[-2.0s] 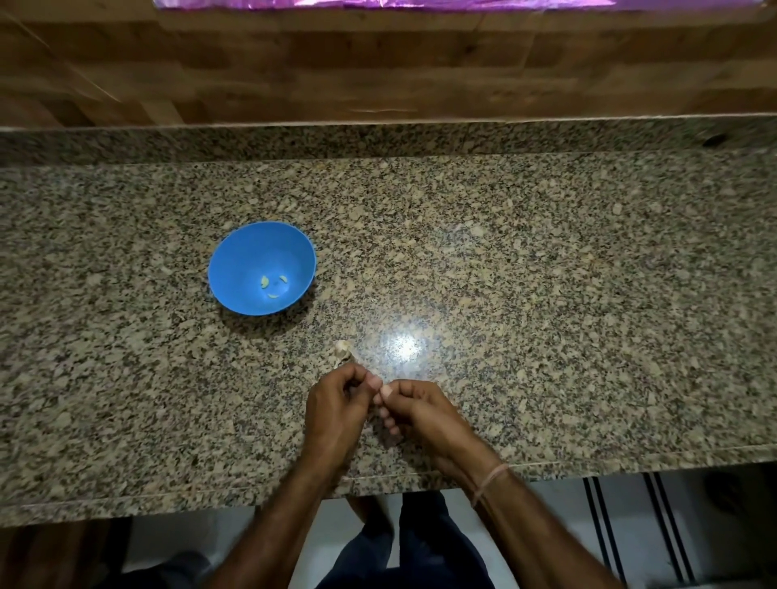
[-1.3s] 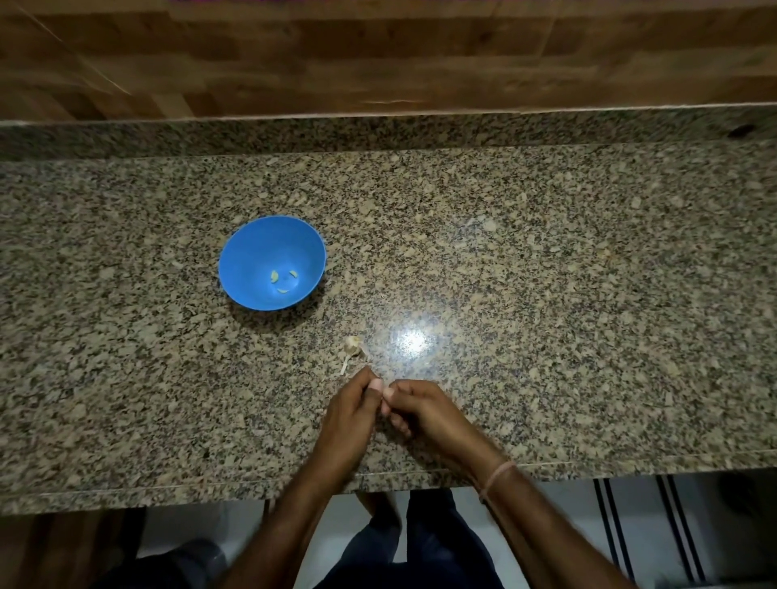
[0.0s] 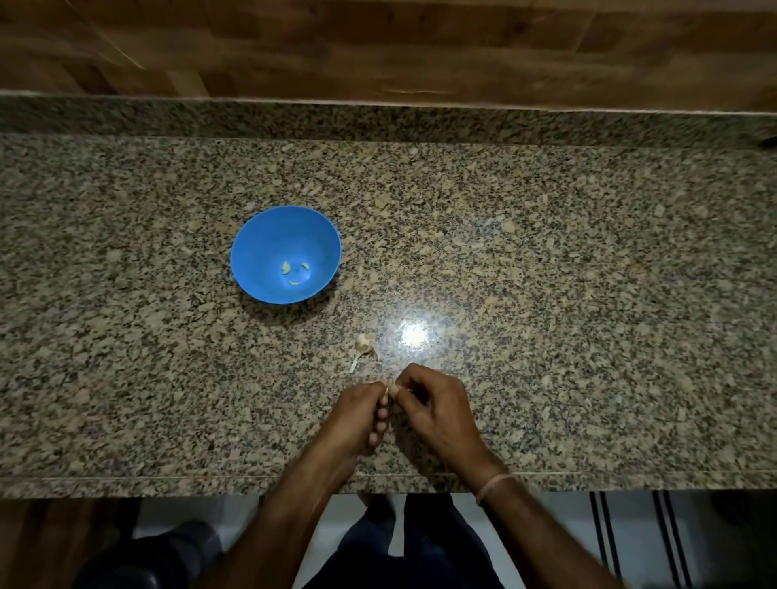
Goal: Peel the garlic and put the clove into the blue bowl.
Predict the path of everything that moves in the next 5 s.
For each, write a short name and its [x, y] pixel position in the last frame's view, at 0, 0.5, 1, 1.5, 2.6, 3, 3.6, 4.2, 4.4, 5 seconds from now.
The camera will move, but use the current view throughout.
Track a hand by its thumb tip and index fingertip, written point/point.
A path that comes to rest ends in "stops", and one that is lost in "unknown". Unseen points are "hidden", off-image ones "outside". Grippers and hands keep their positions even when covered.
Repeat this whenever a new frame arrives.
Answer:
left hand: [383, 386]/[386, 406] [382, 379]/[390, 397] [385, 382]/[387, 403] [389, 371]/[393, 404] [377, 363]/[399, 380] [379, 366]/[385, 386] [376, 371]/[383, 389] [380, 374]/[386, 397] [381, 377]/[384, 399] [377, 378]/[378, 378]
right hand: [395, 385]/[399, 397] [392, 381]/[394, 393] [399, 386]/[398, 395] [401, 382]/[399, 394] [394, 380]/[386, 378] [394, 371]/[393, 381] [392, 376]/[388, 374] [393, 380]/[386, 374] [391, 385]/[387, 377] [398, 386]/[397, 377]

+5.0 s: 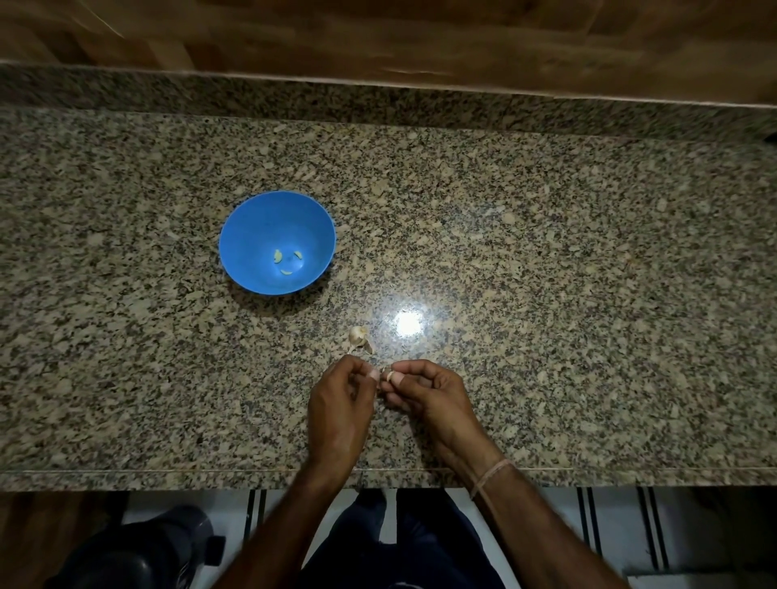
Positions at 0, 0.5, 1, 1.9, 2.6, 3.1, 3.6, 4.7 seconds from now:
left hand: [371, 372]/[373, 373] [377, 375]/[381, 375] [373, 380]/[378, 373] [374, 376]/[383, 357] [388, 375]/[391, 372] [378, 362]/[392, 371] [372, 360]/[385, 373] [372, 357]/[382, 376]
right hand: [392, 381]/[391, 372] [390, 382]/[386, 375] [396, 385]/[385, 375] [401, 367]/[405, 379] [396, 378]/[392, 375] [392, 373]/[388, 365] [403, 372]/[395, 365] [388, 365]/[387, 364]

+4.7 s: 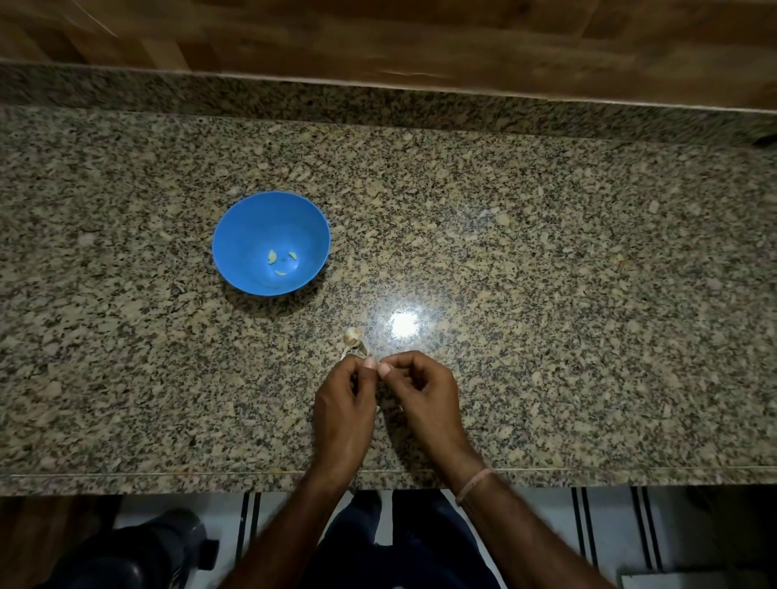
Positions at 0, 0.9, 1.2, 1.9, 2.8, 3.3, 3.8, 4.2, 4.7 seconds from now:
left hand: [367, 358]/[377, 377] [373, 359]/[385, 376] [368, 360]/[388, 368] [372, 363]/[377, 386] [374, 359]/[388, 379] [384, 363]/[384, 384] [380, 367]/[390, 375] [382, 372]/[388, 380] [380, 379]/[392, 385]
right hand: [382, 366]/[381, 365] [379, 361]/[382, 373] [402, 370]/[390, 366] [382, 369]/[387, 386] [385, 374]/[383, 372] [392, 360]/[389, 377] [390, 373]/[383, 362] stops

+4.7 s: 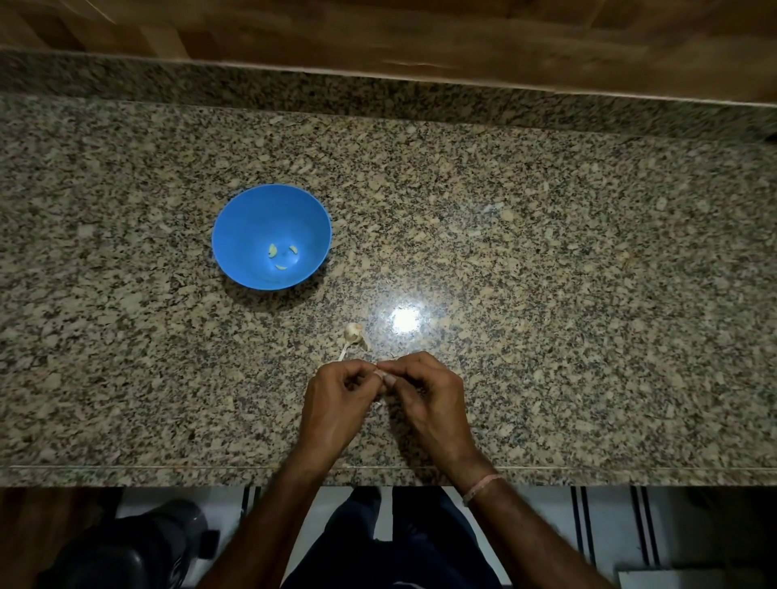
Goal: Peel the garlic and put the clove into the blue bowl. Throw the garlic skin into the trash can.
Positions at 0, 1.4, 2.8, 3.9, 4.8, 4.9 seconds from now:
garlic clove: [381, 374] [324, 361] [273, 243] stops
bits of garlic skin: hidden [372, 365] [395, 356] outside outside outside
left hand: [380, 376]/[392, 381] [316, 369]/[316, 360] [366, 381]/[383, 385] outside outside outside
right hand: [389, 374]/[381, 363] [376, 366]/[373, 367] [404, 359]/[396, 354] outside outside outside

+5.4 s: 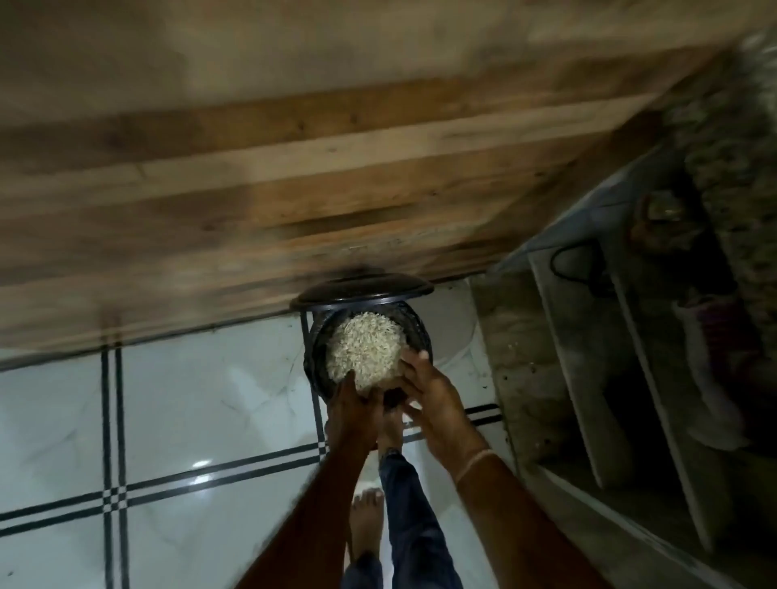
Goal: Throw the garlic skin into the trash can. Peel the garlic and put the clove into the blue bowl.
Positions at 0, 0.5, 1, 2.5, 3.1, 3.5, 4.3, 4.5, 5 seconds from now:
left hand: [380, 385]/[360, 371] outside outside outside unknown
right hand: [417, 356]/[398, 353] outside outside outside unknown

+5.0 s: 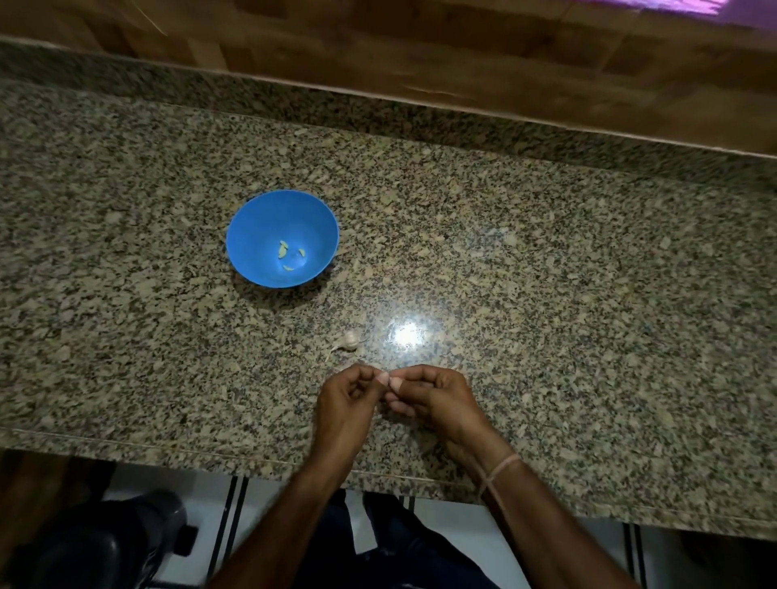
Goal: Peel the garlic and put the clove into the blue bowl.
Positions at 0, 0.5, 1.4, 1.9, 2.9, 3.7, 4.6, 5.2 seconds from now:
garlic clove: [388, 380] [380, 382] [377, 384] [378, 388] [374, 392] [361, 389] [301, 369] [383, 389]
left hand: [382, 373]/[387, 380] [376, 375]/[383, 390] [370, 372]/[374, 395] [368, 376]/[375, 400] [360, 382]/[367, 403] [355, 370]/[355, 399] [307, 369]/[302, 361] [382, 389]/[380, 390]
right hand: [392, 386]/[389, 382] [383, 384]/[388, 387] [386, 380]/[395, 395] [385, 376]/[396, 401] [385, 383]/[393, 403] [384, 377]/[387, 403] [400, 378]/[394, 369] [423, 381]/[420, 370]

